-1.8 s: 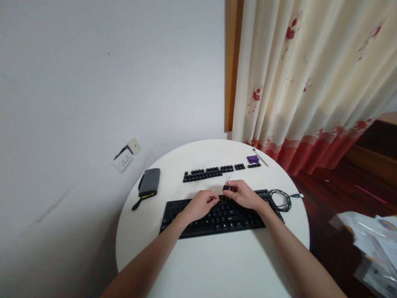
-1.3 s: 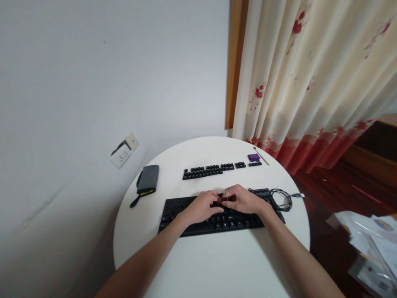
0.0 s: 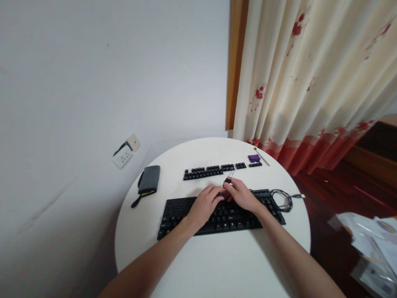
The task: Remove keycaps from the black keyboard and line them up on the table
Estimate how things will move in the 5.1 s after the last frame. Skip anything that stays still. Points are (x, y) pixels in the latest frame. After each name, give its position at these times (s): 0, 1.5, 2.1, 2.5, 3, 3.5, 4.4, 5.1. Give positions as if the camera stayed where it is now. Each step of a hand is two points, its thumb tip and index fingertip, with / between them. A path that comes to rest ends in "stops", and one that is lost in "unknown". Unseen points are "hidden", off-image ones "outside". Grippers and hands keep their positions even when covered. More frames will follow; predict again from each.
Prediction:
black wire keycap puller: (228, 180) (255, 166) (255, 165) (255, 165) (255, 166) (254, 166) (253, 165) (229, 189)
small black keycap: hidden (227, 178) (225, 172) stops
left hand: (223, 197)/(225, 193) (229, 180)/(229, 179) (228, 174)/(228, 166) (227, 172)/(227, 173) (227, 177)/(227, 172) (227, 176)/(228, 168) (225, 174)/(225, 163) (227, 206)/(224, 204)
right hand: (223, 183)/(224, 188) (251, 163)/(248, 169) (251, 163)/(248, 169) (250, 164)/(247, 169) (250, 163)/(247, 169) (249, 164)/(247, 170) (248, 164)/(246, 170) (228, 195)/(230, 200)

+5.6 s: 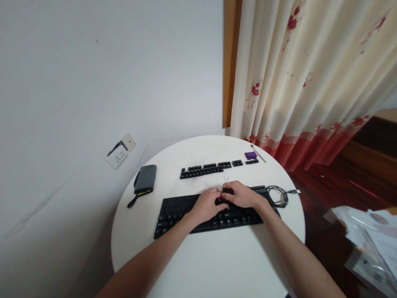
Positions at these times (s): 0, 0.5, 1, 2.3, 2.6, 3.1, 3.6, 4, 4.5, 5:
black wire keycap puller: (226, 189) (224, 182) (226, 176) (250, 164) (250, 164) (249, 164) (244, 166) (239, 170) stops
left hand: (227, 206)/(223, 205) (225, 200)/(222, 200) (221, 193)/(225, 191) (229, 175)/(227, 163) (226, 172)/(224, 161) (226, 170)/(222, 160) (234, 206)/(234, 202) (234, 203)/(234, 203) (235, 199)/(237, 199) (235, 203)/(236, 202)
right hand: (225, 195)/(224, 200) (221, 186)/(222, 191) (222, 179)/(224, 185) (245, 162)/(242, 171) (245, 162)/(242, 171) (245, 163)/(242, 171) (239, 166)/(238, 173) (234, 170)/(234, 177) stops

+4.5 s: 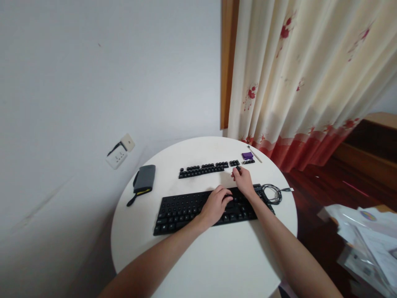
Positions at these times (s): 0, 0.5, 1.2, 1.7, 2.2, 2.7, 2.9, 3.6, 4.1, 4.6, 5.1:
black wire keycap puller: (238, 169) (237, 170) (238, 170) (247, 165) (254, 161) stops
wide black keycap: hidden (227, 199) (218, 193) (220, 184) (229, 171) (227, 168) stops
left hand: (232, 197)/(233, 197) (232, 201)/(233, 200) (223, 197)/(224, 194) (221, 185)/(222, 181) (231, 174)/(230, 172) (229, 170)/(229, 168) (229, 170)/(228, 167) (222, 166)/(223, 164) (228, 200)/(230, 193) (233, 204)/(234, 198) (231, 204)/(233, 201)
right hand: (234, 167)/(233, 175) (232, 170)/(232, 177) (233, 168)/(232, 176) (243, 162)/(240, 170) (250, 159)/(246, 167) (250, 159)/(246, 166) (250, 159)/(246, 166) stops

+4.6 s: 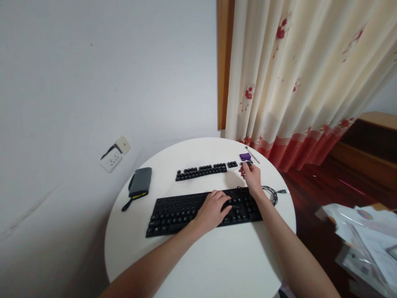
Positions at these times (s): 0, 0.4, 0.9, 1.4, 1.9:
black wire keycap puller: (249, 164) (251, 164) (261, 161) (253, 163) (246, 165)
left hand: (230, 207)/(232, 200) (228, 207)/(231, 203) (228, 209)/(225, 207) stops
right hand: (244, 162)/(241, 170) (245, 162)/(242, 169) (255, 158)/(252, 166) unknown

